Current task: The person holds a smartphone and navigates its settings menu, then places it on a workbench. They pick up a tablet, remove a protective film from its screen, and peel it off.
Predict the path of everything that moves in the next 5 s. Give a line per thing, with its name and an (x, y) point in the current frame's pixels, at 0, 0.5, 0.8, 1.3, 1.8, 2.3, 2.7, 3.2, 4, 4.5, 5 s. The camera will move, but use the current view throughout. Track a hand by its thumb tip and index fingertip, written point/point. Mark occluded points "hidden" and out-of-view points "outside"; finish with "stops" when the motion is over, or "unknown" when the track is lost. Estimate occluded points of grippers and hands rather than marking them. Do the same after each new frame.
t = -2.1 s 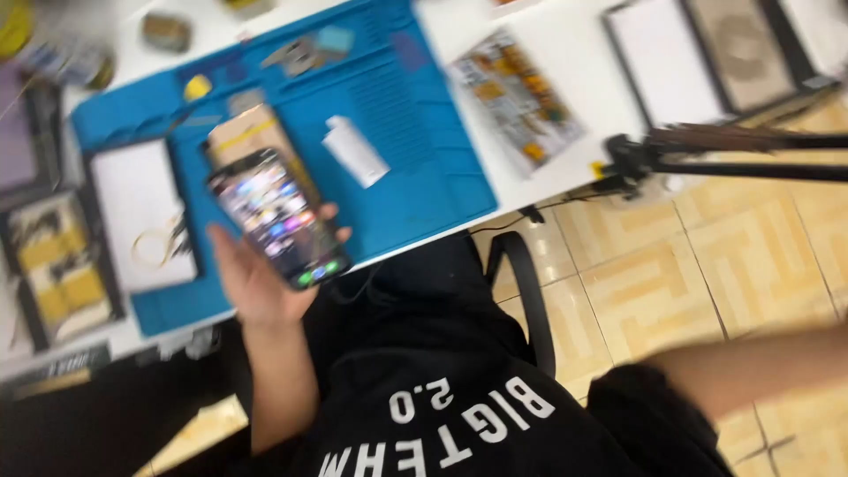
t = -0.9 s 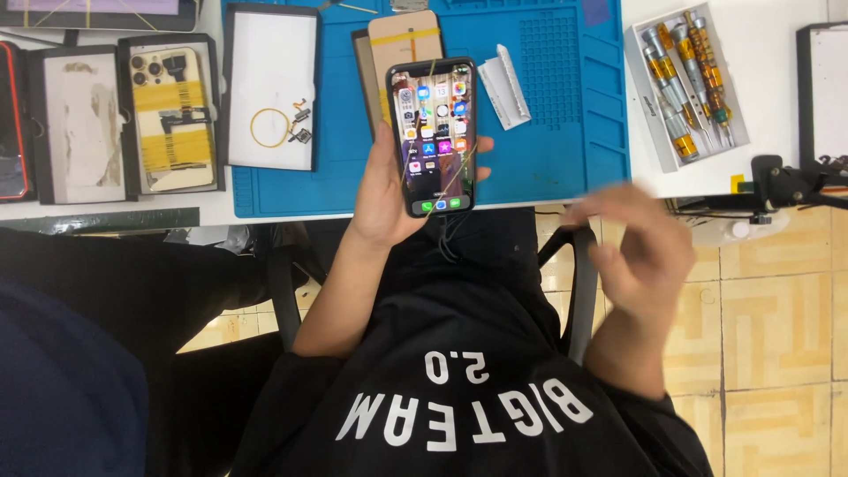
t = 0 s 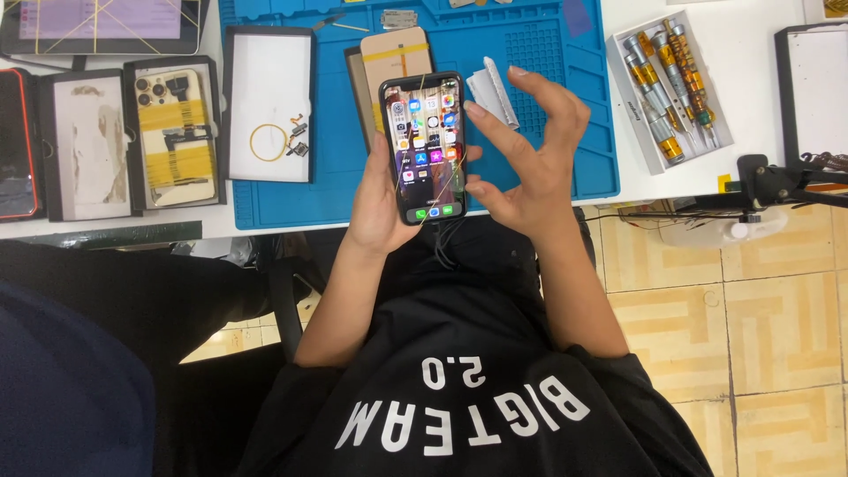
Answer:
right hand: (469, 185)/(473, 107) (464, 230)/(456, 182) (461, 217)/(453, 176) (453, 208)/(448, 149) (445, 222)/(435, 118) (511, 209)/(500, 152) (492, 223)/(495, 198) (493, 212)/(497, 196) (444, 226)/(454, 189) (463, 237)/(465, 197) (546, 129)/(571, 131)

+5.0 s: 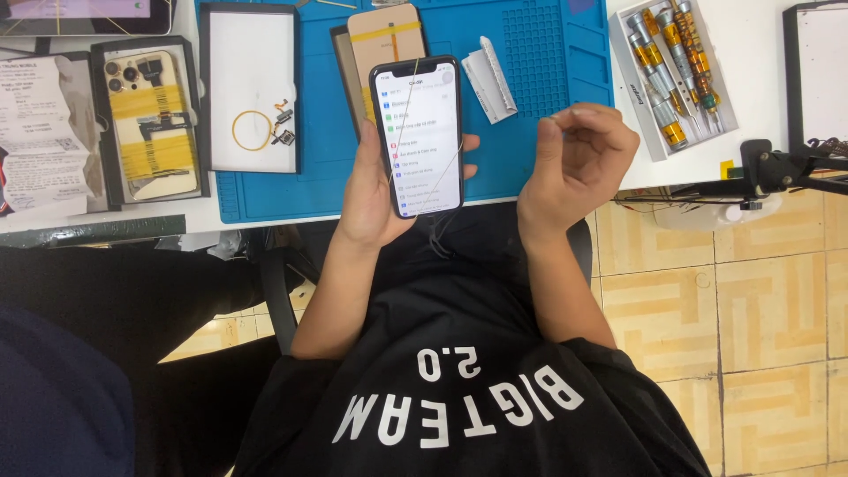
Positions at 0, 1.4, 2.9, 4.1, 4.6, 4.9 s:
right hand: (550, 116)/(577, 119) (574, 237)/(524, 172) (457, 205)/(450, 120) (485, 197)/(477, 101) (485, 194)/(481, 104) (484, 190)/(480, 100)

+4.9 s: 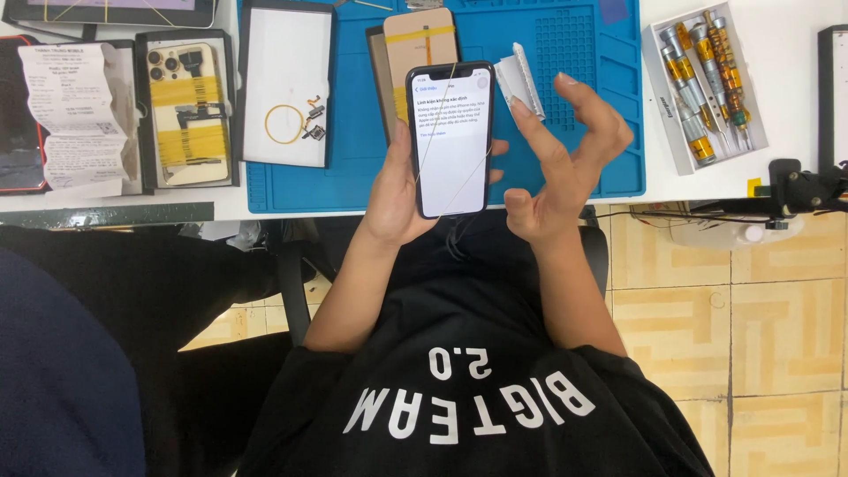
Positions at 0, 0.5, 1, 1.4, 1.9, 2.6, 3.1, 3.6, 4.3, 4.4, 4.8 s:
right hand: (516, 192)/(515, 105) (514, 189)/(516, 104) (512, 190)/(512, 108) (456, 218)/(448, 110) (545, 192)/(529, 94) (572, 140)/(546, 199) (575, 138)/(553, 194) (574, 135)/(548, 191) stops

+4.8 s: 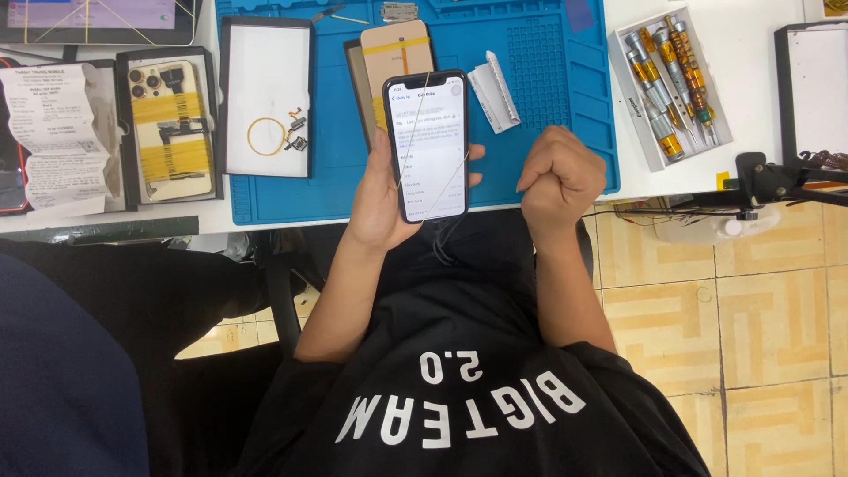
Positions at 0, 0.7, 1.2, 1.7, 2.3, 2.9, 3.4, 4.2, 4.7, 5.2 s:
right hand: (542, 140)/(521, 192) (461, 206)/(454, 168) (495, 197)/(500, 152) (590, 123)/(593, 103) (573, 119)/(570, 103) (421, 197)/(407, 98) (581, 131)/(569, 83) (568, 115)/(536, 153) stops

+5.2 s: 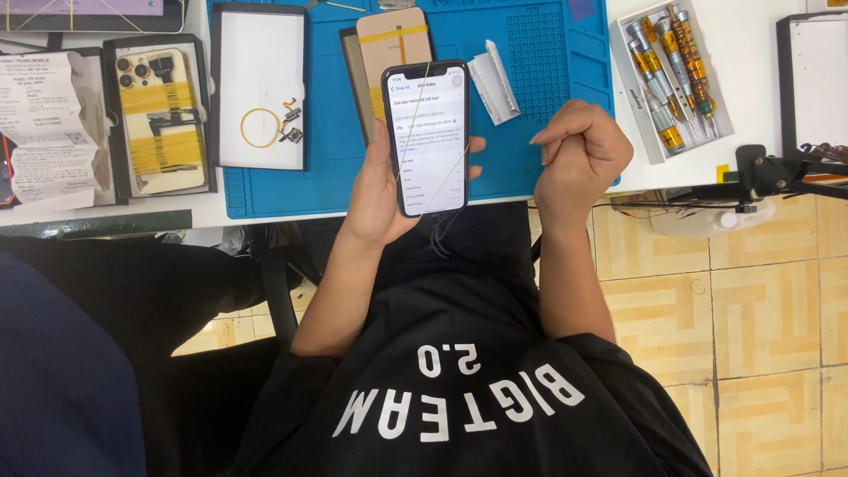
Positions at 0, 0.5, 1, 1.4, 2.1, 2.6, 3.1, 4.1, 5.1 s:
right hand: (568, 108)/(537, 144) (567, 109)/(536, 144) (568, 110)/(536, 145) (568, 111)/(536, 145) (401, 194)/(411, 142) (469, 196)/(471, 145) (406, 194)/(415, 134) (468, 250)/(452, 212) (502, 228)/(498, 224)

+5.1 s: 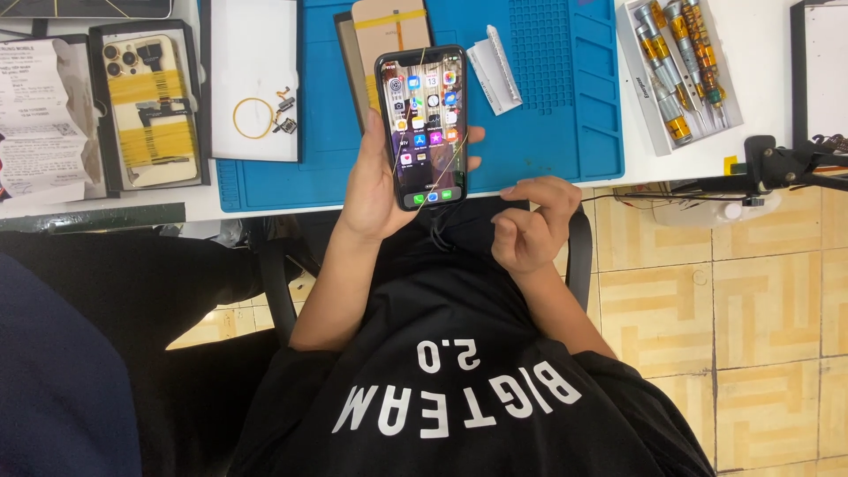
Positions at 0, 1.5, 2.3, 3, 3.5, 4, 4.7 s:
right hand: (501, 223)/(497, 218) (500, 94)/(524, 54) (543, 80)/(542, 66) (550, 87)/(538, 88) (469, 194)/(460, 131) (448, 212)/(448, 125) (514, 177)/(506, 119)

